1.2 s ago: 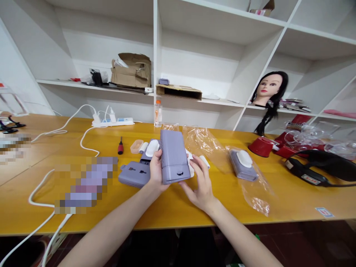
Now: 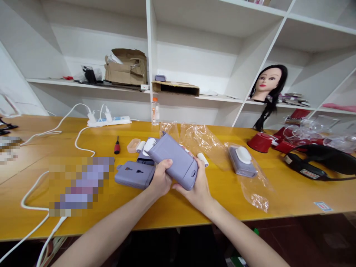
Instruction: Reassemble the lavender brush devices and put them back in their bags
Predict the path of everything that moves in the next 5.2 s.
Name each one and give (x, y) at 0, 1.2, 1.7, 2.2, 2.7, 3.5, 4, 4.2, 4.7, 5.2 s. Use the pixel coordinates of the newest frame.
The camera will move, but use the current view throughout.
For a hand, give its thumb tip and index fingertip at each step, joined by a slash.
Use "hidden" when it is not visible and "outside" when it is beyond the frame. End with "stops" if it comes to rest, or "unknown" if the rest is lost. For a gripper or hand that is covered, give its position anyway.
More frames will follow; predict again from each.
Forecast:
left hand: (173, 160)/(177, 147) (171, 159)/(178, 147) (165, 146)/(171, 141) (160, 144)/(171, 141) (160, 143)/(169, 140) (179, 156)/(172, 144) (180, 158)/(172, 144) (178, 155)/(172, 144) (176, 153)/(171, 145) (175, 152)/(170, 144)
right hand: (174, 184)/(193, 155) (174, 185)/(194, 156) (171, 184)/(188, 152) (176, 186)/(186, 169) (178, 181)/(189, 163) (181, 179)/(180, 173) (181, 181)/(180, 172) (179, 185)/(178, 170) (176, 183)/(189, 154) (176, 182)/(187, 153)

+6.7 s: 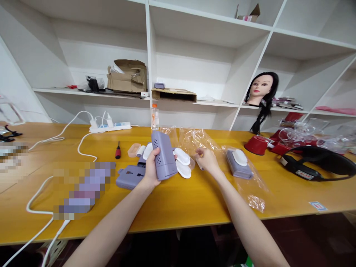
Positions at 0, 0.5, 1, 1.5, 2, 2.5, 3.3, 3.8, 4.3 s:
lavender brush device body: (164, 156) (175, 168) (181, 182) (180, 183) (180, 183) (181, 181) (181, 180) (180, 181) (175, 173)
white lint roller: (200, 156) (204, 151) (200, 148) (201, 152) (197, 157) (194, 160) (194, 160) (192, 155) (185, 144)
left hand: (160, 148)/(169, 146) (174, 162)/(187, 161) (185, 170)/(189, 162) (186, 170)/(189, 161) (185, 170)/(190, 160) (185, 171)/(189, 159) (187, 171)/(190, 160) (182, 161)/(186, 159) (175, 153)/(187, 160)
right hand: (197, 156)/(195, 153) (204, 152)/(202, 144) (200, 147)/(196, 136) (200, 152)/(197, 140) (196, 156)/(191, 144) (195, 161)/(187, 151) (197, 161)/(185, 152) (196, 150)/(182, 151) (180, 160)/(184, 143)

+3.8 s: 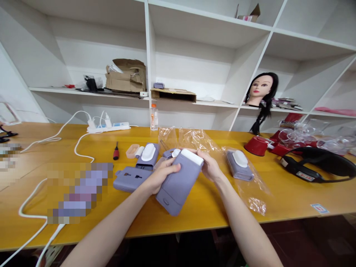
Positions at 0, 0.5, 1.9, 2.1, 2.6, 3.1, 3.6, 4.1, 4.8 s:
lavender brush device body: (179, 183) (174, 175) (171, 159) (153, 148) (166, 155) (165, 154) (165, 157) (170, 162) (176, 169)
white lint roller: (192, 156) (184, 145) (173, 133) (144, 128) (163, 129) (159, 128) (163, 132) (172, 137) (178, 141)
white oval brush head: (184, 158) (184, 158) (184, 158) (184, 158) (182, 157) (191, 147) (176, 158) (180, 162) (183, 164)
left hand: (181, 163)/(185, 161) (174, 154)/(186, 161) (164, 149)/(176, 149) (144, 141)/(156, 138) (159, 148)/(164, 148) (157, 147)/(163, 146) (161, 151)/(163, 144) (170, 156)/(171, 148) (176, 162)/(178, 154)
right hand: (196, 151)/(181, 152) (179, 161)/(183, 144) (196, 147)/(190, 147) (189, 156)/(188, 157) (180, 161)/(183, 156) (189, 152)/(194, 141) (173, 164)/(180, 145) (177, 164)/(183, 147) (186, 159)/(187, 151)

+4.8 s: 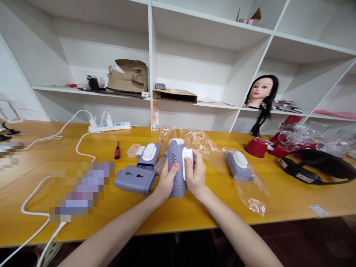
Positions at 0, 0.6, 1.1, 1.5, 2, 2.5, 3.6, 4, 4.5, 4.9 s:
lavender brush device body: (177, 168) (174, 166) (173, 164) (180, 176) (180, 178) (180, 179) (179, 177) (178, 176) (180, 178) (181, 180)
white lint roller: (179, 142) (178, 140) (176, 138) (192, 149) (196, 153) (193, 152) (194, 152) (194, 151) (199, 156) (199, 158)
white oval brush head: (187, 162) (186, 162) (183, 160) (194, 176) (194, 179) (200, 179) (197, 179) (201, 180) (199, 184) (203, 185)
left hand: (177, 162)/(179, 154) (177, 161)/(172, 147) (170, 154)/(174, 149) (180, 161)/(188, 160) (182, 165)/(189, 163) (177, 162)/(188, 166) (179, 163)/(186, 159) (179, 164)/(188, 159) (185, 172)/(191, 160) (187, 173)/(193, 163)
right hand: (188, 159)/(188, 151) (186, 160)/(187, 150) (194, 157)/(196, 143) (197, 149)/(191, 145) (196, 149)/(196, 152) (197, 147)/(194, 149) (197, 150)/(191, 153) (199, 149)/(196, 153) (200, 145)/(192, 152) (197, 148)/(192, 154)

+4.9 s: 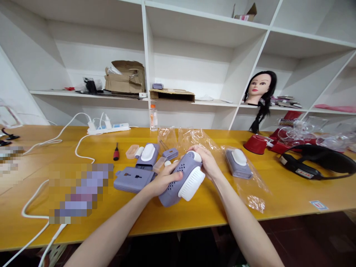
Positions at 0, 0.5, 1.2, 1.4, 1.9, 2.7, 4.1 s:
lavender brush device body: (179, 179) (178, 178) (167, 160) (166, 158) (164, 160) (160, 158) (177, 180)
white lint roller: (196, 156) (196, 156) hidden hidden hidden hidden (187, 156)
white oval brush head: (191, 183) (191, 182) (168, 151) (167, 149) (157, 152) (150, 155) (178, 182)
translucent roller cap: hidden hidden hidden hidden (187, 162) (186, 161) (188, 154)
left hand: (184, 172)/(190, 161) (182, 168)/(188, 162) (156, 147)/(174, 146) (155, 147)/(172, 146) (158, 152)/(171, 149) (149, 147)/(159, 148) (178, 164)/(183, 152)
right hand: (193, 147)/(190, 153) (191, 148)/(192, 155) (189, 149)/(181, 155) (186, 151)/(182, 156) (187, 151)/(185, 156) (186, 161)/(187, 157) (195, 159)/(186, 149)

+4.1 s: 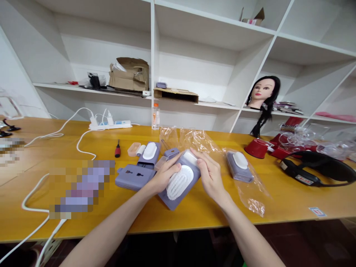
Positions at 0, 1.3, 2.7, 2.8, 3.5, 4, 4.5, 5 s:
lavender brush device body: (179, 180) (178, 173) (194, 195) (193, 194) (189, 187) (193, 180) (189, 173) (200, 169)
white lint roller: (190, 157) (186, 149) (212, 177) (211, 175) (208, 164) (205, 156) (198, 149) (206, 146)
white oval brush head: (180, 182) (178, 165) (197, 191) (197, 189) (194, 182) (195, 174) (191, 168) (203, 162)
translucent roller cap: (191, 155) (186, 147) (213, 176) (212, 175) (201, 161) (206, 154) (198, 147) (207, 145)
clear plastic bag: (202, 143) (204, 145) (209, 153) (211, 152) (214, 148) (214, 146) (205, 144) (210, 149)
left hand: (181, 164)/(186, 153) (175, 162)/(178, 161) (191, 183)/(194, 176) (190, 181)/(190, 170) (189, 176)/(192, 177) (188, 169)/(188, 170) (182, 169)/(182, 155) (196, 193)/(191, 159)
right hand: (199, 160)/(189, 150) (214, 154)/(212, 155) (211, 163)/(208, 165) (214, 163)/(210, 165) (207, 169)/(201, 171) (219, 154)/(205, 157) (199, 164)/(195, 161) (209, 162)/(203, 162)

